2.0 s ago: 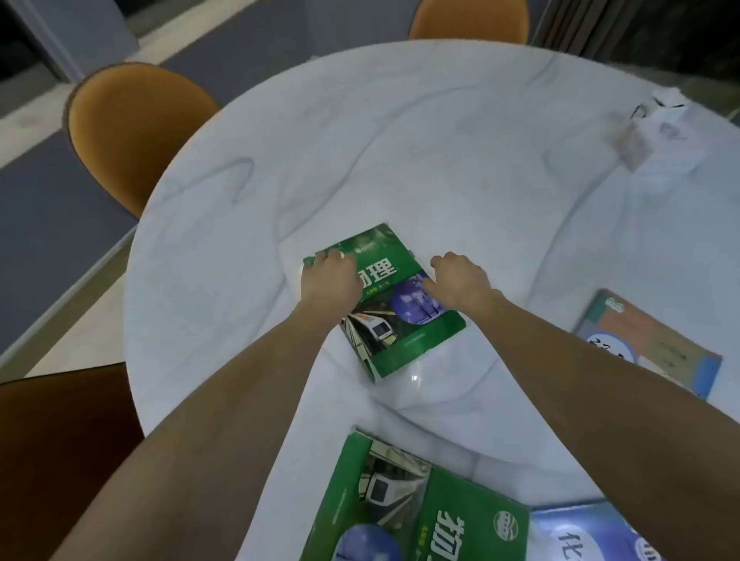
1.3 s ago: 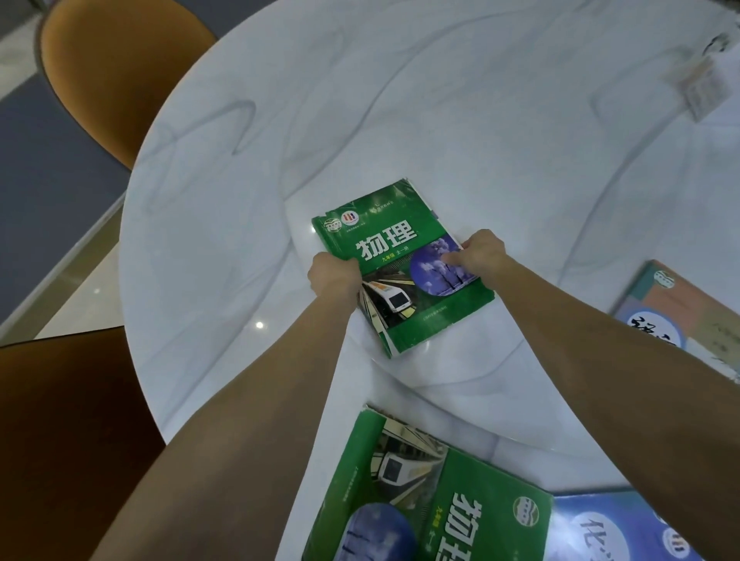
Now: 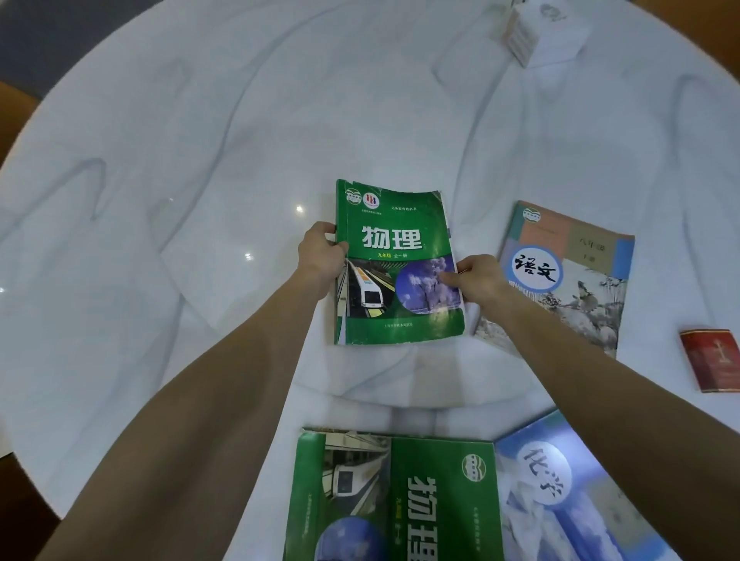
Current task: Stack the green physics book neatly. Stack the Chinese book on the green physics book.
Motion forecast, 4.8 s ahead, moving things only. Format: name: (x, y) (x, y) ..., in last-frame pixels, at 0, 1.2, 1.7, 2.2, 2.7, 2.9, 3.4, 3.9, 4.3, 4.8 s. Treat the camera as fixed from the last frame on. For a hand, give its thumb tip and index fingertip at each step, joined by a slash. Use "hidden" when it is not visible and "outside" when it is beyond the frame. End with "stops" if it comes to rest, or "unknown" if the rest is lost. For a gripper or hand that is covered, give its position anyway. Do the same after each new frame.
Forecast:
Chinese language textbook: (561, 283) (561, 283) (575, 294) (576, 294) (543, 255) (487, 239) (399, 258) (396, 264) stops
left hand: (341, 244)/(335, 231) (461, 261)/(453, 246) (510, 287)/(505, 264) (504, 279)/(498, 275) (468, 243)/(461, 233) (415, 234)/(408, 224) (342, 261)/(335, 253) (338, 277)/(334, 278) (336, 276)/(332, 278) (377, 326)/(376, 317)
right hand: (440, 276)/(452, 280) (536, 278)/(541, 269) (612, 322)/(630, 318) (619, 327)/(624, 326) (588, 269)/(591, 267) (535, 250)/(539, 246) (452, 265)/(456, 259) (450, 278)/(454, 277) (449, 278)/(457, 287) (471, 319)/(468, 319)

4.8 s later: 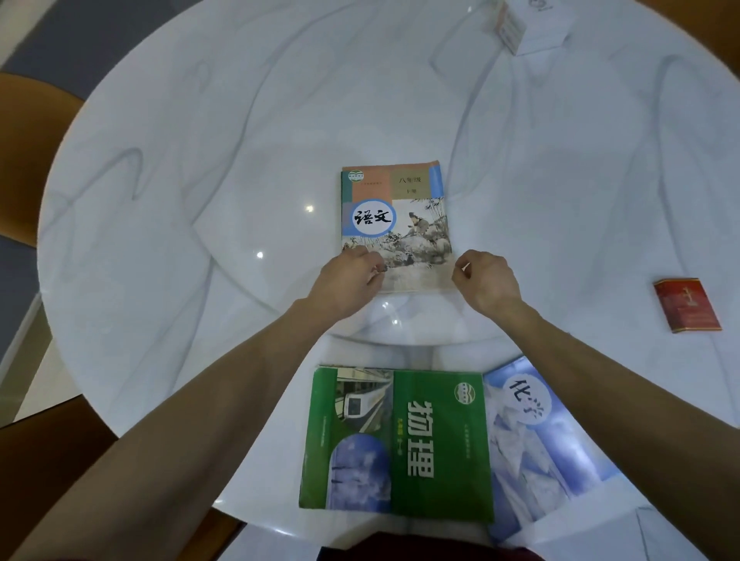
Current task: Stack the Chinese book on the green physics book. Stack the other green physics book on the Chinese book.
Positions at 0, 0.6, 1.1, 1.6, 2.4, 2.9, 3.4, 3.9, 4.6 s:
green physics textbook: (397, 441) (397, 441) (396, 433) (398, 430) (398, 382) (407, 304) (413, 235) (405, 233) (401, 221)
left hand: (378, 270)/(378, 265) (411, 370)/(414, 352) (411, 392)/(413, 358) (406, 383)/(406, 363) (379, 335)/(387, 328) (362, 261)/(360, 256) (364, 219)/(362, 218) (357, 218)/(349, 215) (346, 215)/(347, 219)
right hand: (460, 265)/(458, 268) (458, 411)/(454, 411) (423, 508)/(416, 518) (413, 498)/(406, 497) (432, 452)/(439, 457) (465, 326)/(476, 322) (465, 233)/(466, 225) (452, 222)/(445, 222) (456, 209)/(448, 212)

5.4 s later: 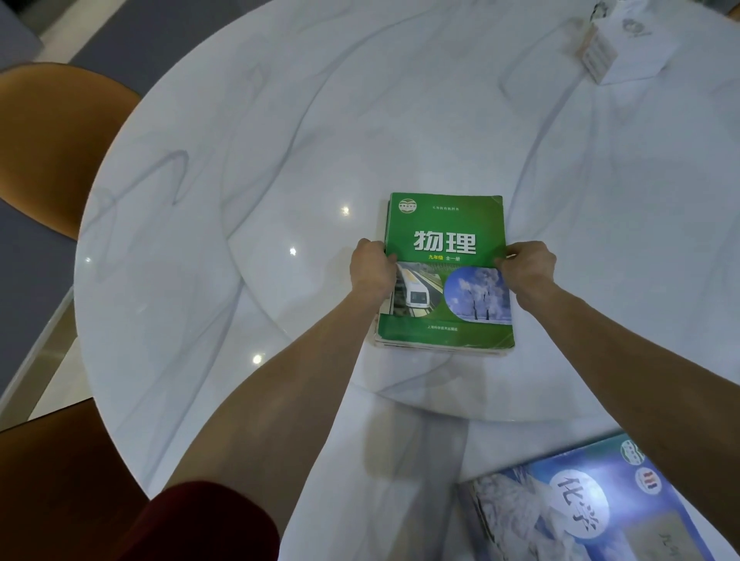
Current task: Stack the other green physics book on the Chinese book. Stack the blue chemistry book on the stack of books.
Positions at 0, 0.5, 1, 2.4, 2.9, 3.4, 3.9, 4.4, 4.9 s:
green physics textbook: (446, 268) (445, 270) (443, 267) (420, 248) stops
blue chemistry textbook: (590, 515) (590, 515) (590, 515) (573, 542) (587, 545) (592, 480) (545, 324) (468, 252) (455, 265)
left hand: (387, 253)/(385, 263) (386, 256)/(385, 266) (404, 260)/(397, 261) (556, 501)/(549, 465) (568, 495)/(581, 486) (546, 439)/(561, 418) (474, 303)/(481, 288) (411, 247)/(410, 235) (400, 260)/(397, 258)
right hand: (505, 260)/(502, 261) (500, 259)/(501, 251) (517, 276)/(514, 283) outside outside outside (644, 345)/(655, 326) (542, 246)/(545, 232) (515, 262)/(516, 249)

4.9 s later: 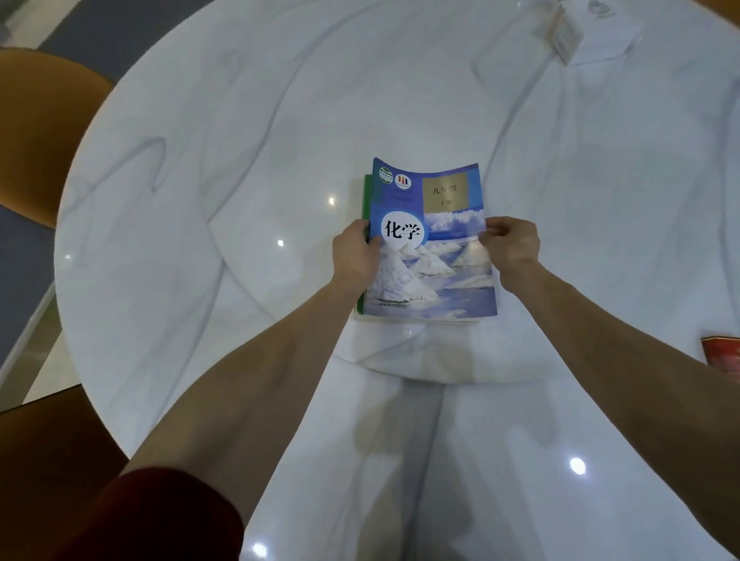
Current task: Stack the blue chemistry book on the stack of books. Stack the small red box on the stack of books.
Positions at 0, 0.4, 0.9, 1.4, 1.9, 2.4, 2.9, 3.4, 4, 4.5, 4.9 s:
small red box: (724, 353) (724, 353) (724, 353) (724, 353) (724, 353) (719, 358) (714, 364) (704, 355) (606, 299) (434, 266) (322, 262)
left hand: (375, 237)/(373, 235) (366, 239)/(361, 243) (363, 239)/(359, 242) (364, 241)/(356, 245) (485, 247)/(477, 231) (650, 321)/(645, 293) outside/(738, 349) (738, 389)/(732, 340) (644, 348)/(634, 283) (443, 316)/(437, 246) (301, 302)/(297, 243)
right hand: (484, 235)/(486, 223) (482, 241)/(484, 229) (479, 237)/(480, 228) (482, 243)/(478, 251) (565, 256)/(569, 257) (733, 322)/(732, 320) outside outside (648, 303)/(642, 299) (448, 267)/(452, 259) (313, 262)/(324, 256)

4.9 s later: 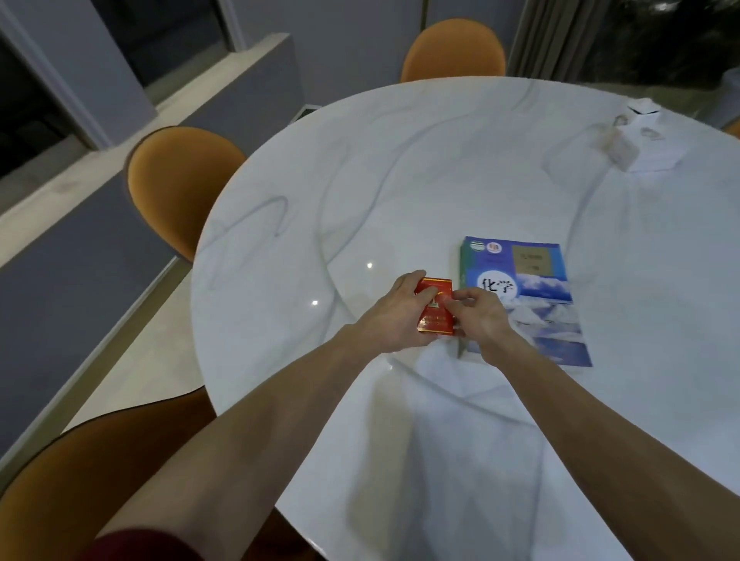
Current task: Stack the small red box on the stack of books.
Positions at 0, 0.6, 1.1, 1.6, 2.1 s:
small red box: (435, 305) (343, 322) (304, 332) stops
left hand: (437, 333)/(433, 284) (336, 348)/(336, 303) (289, 354)/(299, 314) (299, 351)/(307, 312) (295, 344)/(305, 312)
right hand: (446, 301)/(450, 298) (347, 322)/(351, 314) (305, 337)/(304, 332) stops

